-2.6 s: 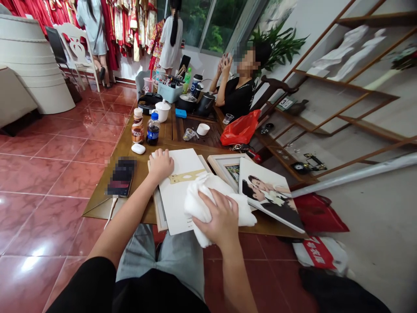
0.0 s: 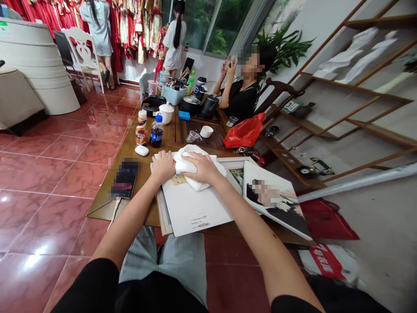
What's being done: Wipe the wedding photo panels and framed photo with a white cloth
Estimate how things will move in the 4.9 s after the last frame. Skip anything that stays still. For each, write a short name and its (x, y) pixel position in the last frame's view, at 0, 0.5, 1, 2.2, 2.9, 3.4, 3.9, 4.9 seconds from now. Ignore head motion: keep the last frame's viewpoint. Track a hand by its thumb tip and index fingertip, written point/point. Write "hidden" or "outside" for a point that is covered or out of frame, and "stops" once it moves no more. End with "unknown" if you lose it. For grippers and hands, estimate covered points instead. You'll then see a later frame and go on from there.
white cloth: (196, 166) (195, 162) (206, 183) (209, 211) (188, 210) (221, 199) (185, 195) (212, 201)
left hand: (173, 160)/(171, 153) (173, 160)/(170, 153) (172, 159)/(170, 152) (173, 159)/(171, 152) (173, 160)/(171, 153) (173, 160)/(171, 154) (173, 160)/(171, 153) (177, 176)/(175, 167)
right hand: (182, 173)/(181, 158) (181, 165)/(181, 153) (198, 194)/(190, 177) (186, 224)/(192, 201) (168, 228)/(170, 200) (202, 192)/(207, 178) (169, 209)/(166, 186) (190, 205)/(194, 188)

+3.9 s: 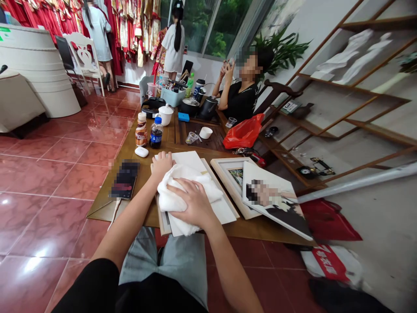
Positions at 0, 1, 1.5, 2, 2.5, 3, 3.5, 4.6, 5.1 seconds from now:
white cloth: (184, 196) (211, 201) (199, 209) (216, 210) (218, 213) (199, 216) (229, 214) (193, 213) (222, 210)
left hand: (173, 161)/(171, 154) (176, 176)/(175, 168) (174, 192)/(175, 175) (174, 193)/(173, 176) (173, 192)/(173, 176) stops
right hand: (168, 209)/(166, 187) (190, 205)/(194, 188) (180, 232)/(179, 203) (195, 223)/(198, 203) (193, 222)/(199, 201) (174, 237)/(179, 209) (205, 216)/(213, 200) (164, 237)/(171, 208) (199, 215)/(206, 200)

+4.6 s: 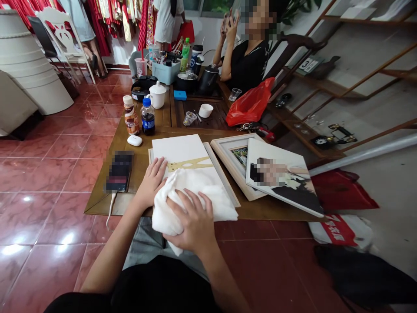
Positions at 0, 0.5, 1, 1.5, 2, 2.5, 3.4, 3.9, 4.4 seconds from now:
white cloth: (189, 202) (221, 195) (194, 200) (213, 192) (216, 180) (187, 172) (193, 146) (185, 146) (191, 168)
right hand: (160, 228)/(165, 199) (196, 202)/(203, 186) (166, 223)/(172, 196) (185, 201)/(192, 181) (193, 181)/(200, 166) (168, 182)/(169, 162) (170, 146)/(177, 136) (166, 154)/(165, 142) (177, 184)/(170, 168)

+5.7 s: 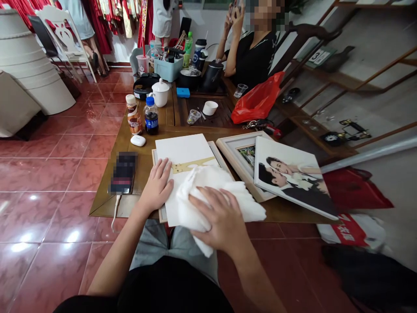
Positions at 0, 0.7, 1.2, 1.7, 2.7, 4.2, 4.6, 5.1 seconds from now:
white cloth: (214, 202) (230, 199) (209, 209) (199, 215) (232, 196) (204, 172) (214, 162) (206, 157)
right hand: (186, 224)/(187, 197) (202, 214)/(205, 193) (184, 240)/(185, 208) (170, 250)/(173, 216) (204, 197)/(209, 182) (182, 181)/(183, 164) (193, 164)/(195, 151) (188, 161)/(188, 148)

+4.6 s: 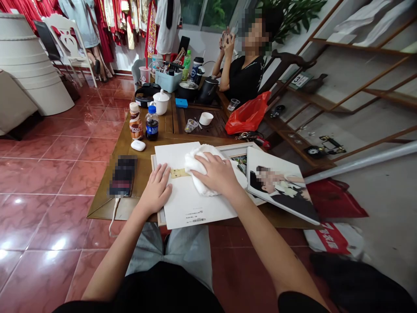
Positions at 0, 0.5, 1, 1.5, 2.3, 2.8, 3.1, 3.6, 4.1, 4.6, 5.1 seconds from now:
white cloth: (210, 169) (203, 163) (190, 160) (175, 157) (191, 158) (195, 168) (210, 168) (199, 182) (198, 202) (199, 207) (212, 198)
right hand: (191, 170)/(193, 158) (186, 167)/(186, 155) (174, 169)/(172, 156) (158, 165)/(157, 153) (173, 166)/(172, 153) (178, 176)/(174, 163) (190, 172)/(189, 159) (183, 198)/(178, 178) (179, 227)/(174, 200) (177, 236)/(173, 206) (188, 217)/(187, 194)

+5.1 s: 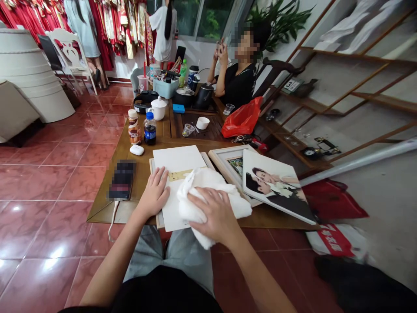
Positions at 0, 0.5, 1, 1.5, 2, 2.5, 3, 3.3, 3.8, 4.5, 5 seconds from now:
white cloth: (209, 200) (221, 199) (218, 201) (229, 218) (217, 206) (204, 197) (201, 203) (197, 209) (198, 186) (171, 156) (196, 154)
right hand: (186, 219)/(185, 196) (200, 207)/(200, 190) (195, 211)/(195, 192) (208, 228)/(206, 206) (193, 216)/(195, 197) (179, 202)/(182, 184) (174, 214)/(176, 193) (169, 225)/(172, 201) (174, 192)/(176, 174) (152, 164)/(152, 152) (176, 157)/(179, 146)

